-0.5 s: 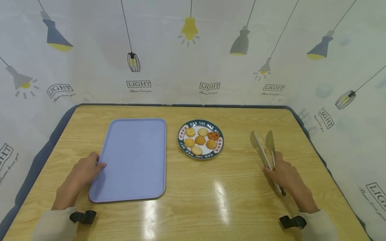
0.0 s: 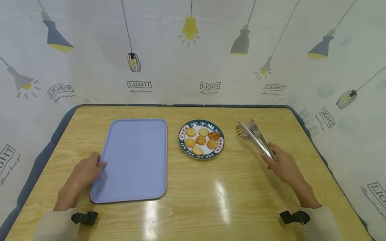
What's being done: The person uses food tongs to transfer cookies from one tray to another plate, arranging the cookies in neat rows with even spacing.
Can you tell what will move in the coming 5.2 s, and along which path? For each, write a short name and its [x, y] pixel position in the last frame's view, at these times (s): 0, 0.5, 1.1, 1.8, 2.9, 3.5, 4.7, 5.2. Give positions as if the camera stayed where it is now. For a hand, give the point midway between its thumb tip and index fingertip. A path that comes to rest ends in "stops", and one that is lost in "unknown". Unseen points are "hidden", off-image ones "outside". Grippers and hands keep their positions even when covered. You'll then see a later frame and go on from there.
metal food tongs: [262, 143] [223, 137] [209, 136] [207, 136] [208, 137] [206, 133] [140, 137] [143, 134]
pale ring-shaped cookie: [191, 133] [191, 133] hidden hidden [190, 131] [188, 128] [125, 135] [125, 135]
right hand: [260, 147] [223, 139] [210, 137] [208, 137] [210, 138] [208, 134] [144, 138] [147, 135]

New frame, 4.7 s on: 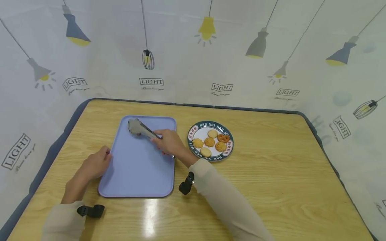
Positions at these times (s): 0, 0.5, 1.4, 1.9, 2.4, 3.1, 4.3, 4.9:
metal food tongs: [151, 135] [153, 132] [198, 123] [218, 129] [245, 137] [248, 142] [237, 139] [237, 140]
right hand: [154, 136] [156, 133] [198, 126] [219, 131] [245, 137] [249, 143] [238, 141] [238, 142]

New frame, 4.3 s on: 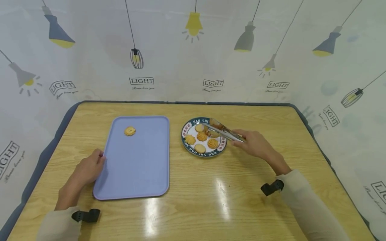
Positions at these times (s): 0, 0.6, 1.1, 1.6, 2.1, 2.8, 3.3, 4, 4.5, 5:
metal food tongs: [230, 135] [230, 135] [229, 137] [230, 135] [217, 128] [170, 128] [159, 132] [160, 132] [188, 120] [201, 123]
brown pretzel-shaped cookie: [213, 133] [214, 133] [210, 130] [210, 128] [202, 118] [156, 124] [146, 128] stops
right hand: [231, 136] [231, 137] [228, 138] [229, 137] [216, 130] [173, 130] [163, 133] [165, 132] [190, 123] [202, 125]

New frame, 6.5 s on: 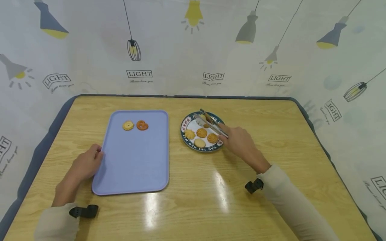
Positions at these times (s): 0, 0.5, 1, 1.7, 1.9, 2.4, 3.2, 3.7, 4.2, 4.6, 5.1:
metal food tongs: [218, 129] [218, 128] [217, 125] [177, 127] [173, 128] [175, 127] [189, 119] [205, 126] [208, 134] stops
smooth pale round cookie: [203, 120] [204, 120] [203, 118] [161, 122] [156, 124] stops
right hand: [217, 130] [218, 129] [216, 127] [180, 127] [175, 129] [176, 129] [189, 121] [206, 128] [210, 136] stops

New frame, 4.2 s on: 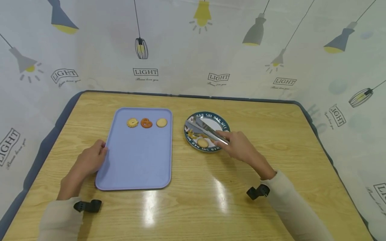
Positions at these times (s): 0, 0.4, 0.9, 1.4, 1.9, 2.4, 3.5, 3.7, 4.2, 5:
metal food tongs: [212, 134] [211, 135] [210, 136] [210, 136] [210, 131] [182, 130] [143, 137] [141, 138] [145, 135] [193, 128]
yellow flower-shaped cookie: [192, 134] hidden hidden hidden [193, 126] [165, 124] [129, 134] [128, 136] stops
right hand: [214, 136] [214, 139] [213, 139] [214, 139] [212, 135] [188, 134] [150, 138] [149, 139] [153, 137] [199, 131]

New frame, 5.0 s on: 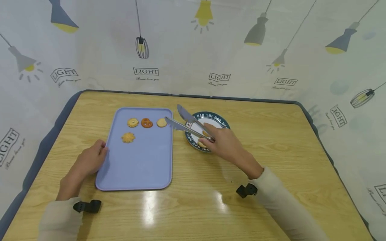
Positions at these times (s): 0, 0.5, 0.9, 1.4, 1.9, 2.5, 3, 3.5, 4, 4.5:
metal food tongs: [194, 129] [218, 132] [224, 137] [224, 137] [222, 134] [219, 133] [216, 131] [204, 127] [166, 135] [159, 139]
golden swirl cookie: [208, 132] [208, 132] [208, 132] [210, 131] [207, 122] [203, 122] [202, 121] [192, 120] [150, 130] [145, 134]
right hand: [201, 132] [220, 137] [227, 142] [226, 144] [224, 141] [219, 137] [219, 138] [209, 138] [174, 142] [169, 146]

